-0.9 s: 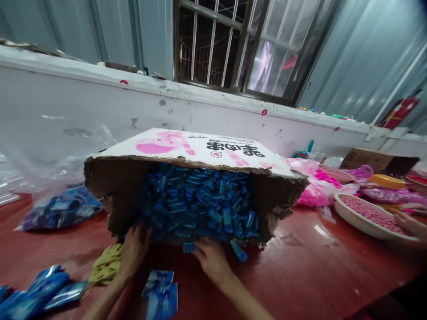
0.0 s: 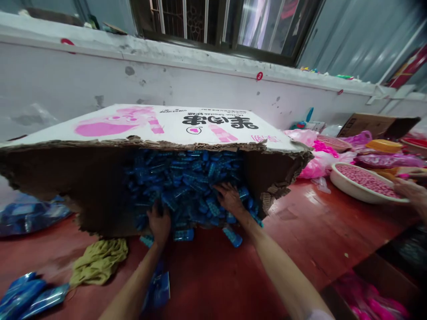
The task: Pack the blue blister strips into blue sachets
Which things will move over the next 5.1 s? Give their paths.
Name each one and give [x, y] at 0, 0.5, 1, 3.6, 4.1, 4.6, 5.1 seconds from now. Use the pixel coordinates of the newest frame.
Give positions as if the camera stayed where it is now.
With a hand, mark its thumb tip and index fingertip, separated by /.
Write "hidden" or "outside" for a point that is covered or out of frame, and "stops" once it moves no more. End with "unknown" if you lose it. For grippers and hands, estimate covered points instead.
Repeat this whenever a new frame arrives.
blue blister strip: hidden hidden hidden hidden hidden [169, 226] [156, 295]
bunch of blue blister strips: [193, 204] [201, 228] [202, 246] [215, 228] stops
right hand: [219, 195]/[212, 186] [218, 229]/[206, 224] [223, 237]/[212, 237] [151, 223]/[154, 224] unknown

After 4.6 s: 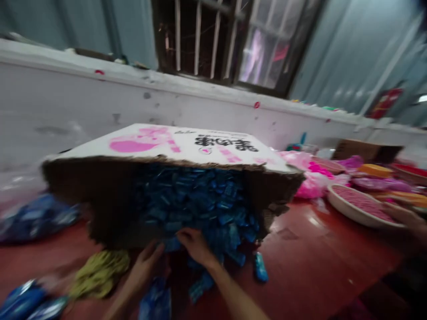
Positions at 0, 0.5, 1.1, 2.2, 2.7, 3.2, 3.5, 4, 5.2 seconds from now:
blue blister strip: [173, 243] [157, 319] outside outside outside outside outside [207, 315] [207, 315]
blue sachet: [156, 303] [156, 303] [156, 303] [156, 303] [156, 303] [156, 303] [156, 303] outside outside
left hand: [165, 245]/[169, 244] outside/[153, 319] outside outside outside outside outside outside outside
right hand: [179, 237]/[171, 238] outside/[163, 294] unknown

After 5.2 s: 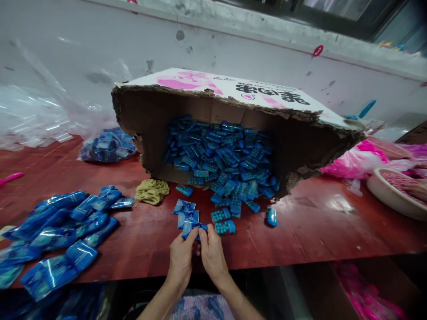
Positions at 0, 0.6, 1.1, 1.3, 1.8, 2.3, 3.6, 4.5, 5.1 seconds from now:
blue blister strip: [225, 228] [221, 229] [219, 232] [221, 231] [214, 236] [210, 240] [208, 240] [207, 250] hidden
blue sachet: [193, 230] [192, 237] [192, 239] [193, 239] [194, 236] [192, 237] [191, 232] [205, 241] [158, 229]
left hand: [198, 229]/[197, 235] [191, 233]/[190, 242] [190, 235]/[190, 242] [189, 234]/[190, 244] [189, 232]/[191, 240] [189, 230]/[192, 234] [196, 232]/[196, 232] [202, 244]/[207, 240] [150, 231]/[160, 226]
right hand: [202, 229]/[201, 238] [223, 234]/[222, 225] [215, 234]/[218, 228] [215, 232]/[218, 225] [214, 237]/[212, 229] [210, 242]/[207, 234] [204, 243]/[202, 232] [207, 273]/[206, 218] [199, 241]/[197, 225]

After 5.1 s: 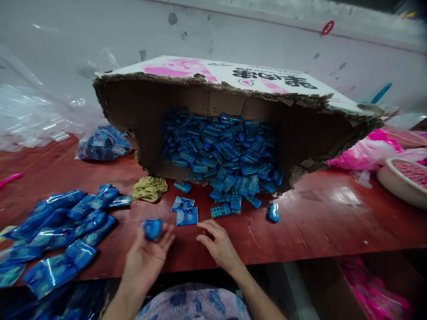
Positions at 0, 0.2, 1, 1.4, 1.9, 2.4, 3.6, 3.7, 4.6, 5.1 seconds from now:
blue sachet: [153, 229] [110, 232] stops
blue blister strip: [220, 211] [220, 211] [220, 211] [220, 211] [220, 211] [208, 217] [204, 231] [203, 232] [200, 233] [198, 244]
blue sachet: [187, 216] [187, 216] [185, 223] [189, 227] [194, 227] [192, 229] [185, 225] [184, 225] [187, 223] [192, 230]
left hand: [146, 230]/[157, 225] [104, 238]/[124, 223] [190, 226]/[190, 227] [195, 227]/[192, 231] [194, 227]/[192, 231] [187, 227]/[187, 235] [182, 224]/[183, 227] [181, 224]/[182, 226] [183, 223]/[184, 222] [190, 232]/[197, 225]
right hand: [197, 239]/[195, 223] [195, 223]/[191, 216] [194, 228]/[195, 213] [196, 223]/[197, 230] [205, 219]/[206, 225] [214, 226]/[209, 215] [210, 245]/[207, 229] [209, 246]/[206, 230] [208, 245]/[201, 232] [200, 252]/[207, 213]

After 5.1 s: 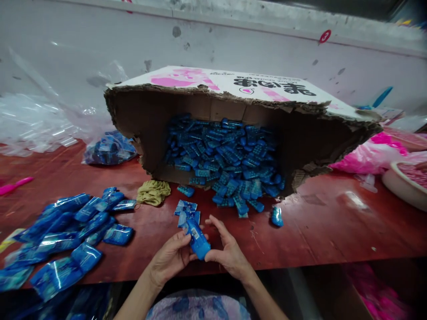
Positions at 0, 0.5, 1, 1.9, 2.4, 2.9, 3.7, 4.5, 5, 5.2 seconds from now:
blue sachet: [195, 234] [198, 243] [197, 239] [120, 220] stops
blue blister strip: hidden hidden hidden hidden hidden hidden [241, 204] [234, 204] [218, 230] [216, 230]
blue sachet: [193, 218] [193, 218] [193, 218] [188, 218] [185, 224] [179, 234] [201, 224] [199, 230] stops
left hand: [193, 236]/[200, 228] [198, 242]/[202, 239] [198, 238]/[200, 240] [120, 233]/[115, 227] [191, 225]/[189, 231] [187, 235]/[184, 241] [206, 225]/[204, 228] [198, 226]/[197, 236] [194, 225]/[194, 234] [194, 224]/[195, 233]
right hand: [203, 256]/[210, 217] [202, 270]/[207, 220] [203, 250]/[208, 221] [197, 221]/[196, 225] [198, 226]/[197, 218] [199, 217]/[197, 220] [209, 223]/[206, 228] [237, 209]/[237, 203] [223, 229]/[220, 222] [222, 232]/[219, 225]

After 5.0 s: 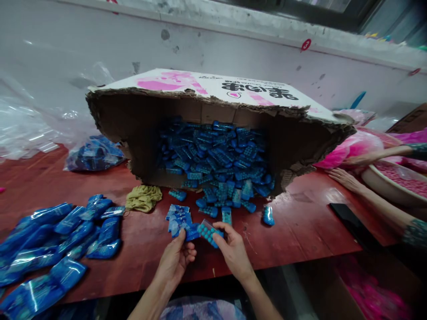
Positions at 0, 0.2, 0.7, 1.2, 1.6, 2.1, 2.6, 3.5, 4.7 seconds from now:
blue blister strip: [210, 234] [209, 235] [208, 239] [205, 244] [206, 242] [199, 254] [200, 254] hidden hidden
blue sachet: [189, 233] [189, 233] [190, 233] [187, 231] [191, 231] [193, 237] [195, 242] [107, 236] [108, 225]
left hand: [187, 230]/[187, 239] [186, 230]/[187, 239] [187, 229]/[188, 234] [187, 229]/[186, 228] [192, 232]/[187, 229] [194, 242]/[200, 237] [197, 249]/[202, 246] [92, 243]/[119, 231] [121, 239]/[116, 226]
right hand: [216, 233]/[213, 225] [215, 236]/[211, 229] [212, 240]/[207, 236] [210, 238]/[207, 232] [208, 240]/[206, 234] [200, 265]/[204, 222] [200, 267]/[204, 219] [193, 236]/[189, 225] [195, 228]/[191, 226]

